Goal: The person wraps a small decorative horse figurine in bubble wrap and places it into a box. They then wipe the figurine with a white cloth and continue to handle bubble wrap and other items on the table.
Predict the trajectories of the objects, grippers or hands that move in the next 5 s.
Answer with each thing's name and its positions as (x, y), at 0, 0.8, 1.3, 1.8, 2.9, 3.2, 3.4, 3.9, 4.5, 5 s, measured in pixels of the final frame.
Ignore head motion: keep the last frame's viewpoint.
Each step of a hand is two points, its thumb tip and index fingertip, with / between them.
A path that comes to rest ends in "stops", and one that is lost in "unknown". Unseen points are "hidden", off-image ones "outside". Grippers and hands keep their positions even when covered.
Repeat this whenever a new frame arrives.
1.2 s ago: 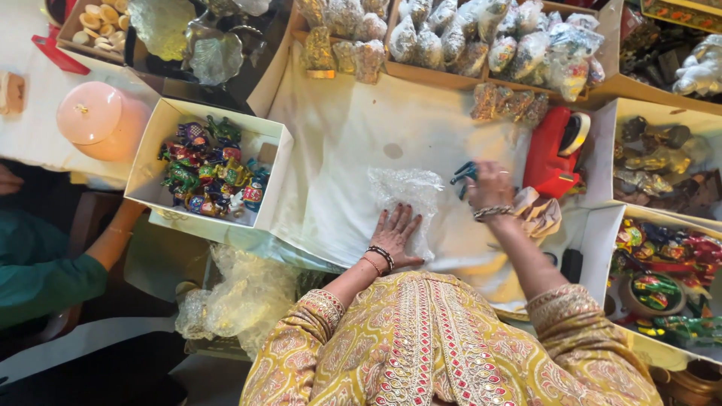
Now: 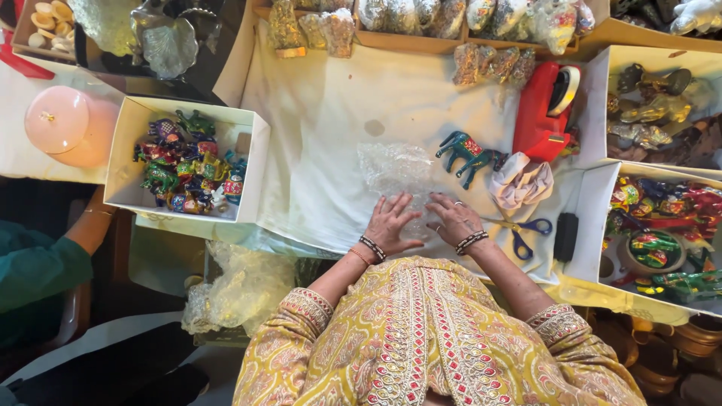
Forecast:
small sheet of bubble wrap: (400, 186) (402, 185) (413, 191) (412, 191) (406, 210) (406, 178) (405, 163) (379, 186) (381, 193) (385, 194)
left hand: (421, 238)/(417, 208) (405, 191)/(404, 190) (404, 185)/(400, 188) (415, 204)/(417, 200) (391, 175)/(396, 173) (397, 183)/(397, 176) (398, 182)/(401, 178) (405, 227)/(406, 227) (393, 210)/(397, 205) (392, 185)/(398, 157)
right hand: (429, 227)/(428, 207) (422, 205)/(426, 194) (425, 204)/(426, 199) (429, 201)/(431, 193) (425, 199)/(420, 198) (418, 180)/(419, 170) (436, 156)/(421, 142) (431, 185)/(417, 180) (398, 234)/(400, 199) (395, 242)/(391, 201)

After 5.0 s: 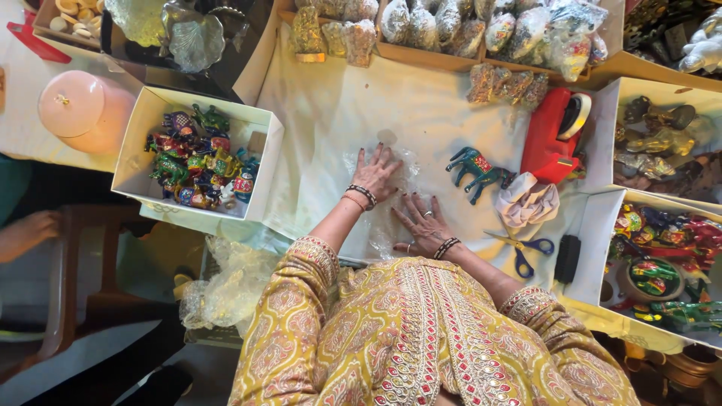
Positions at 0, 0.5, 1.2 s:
teal painted horse figurine: (479, 170) (479, 170) (460, 173)
left hand: (394, 192)/(402, 165) (407, 233)/(396, 192) (403, 232)/(409, 204)
right hand: (395, 248)/(393, 207) (408, 235)/(401, 207) (455, 185)/(476, 169)

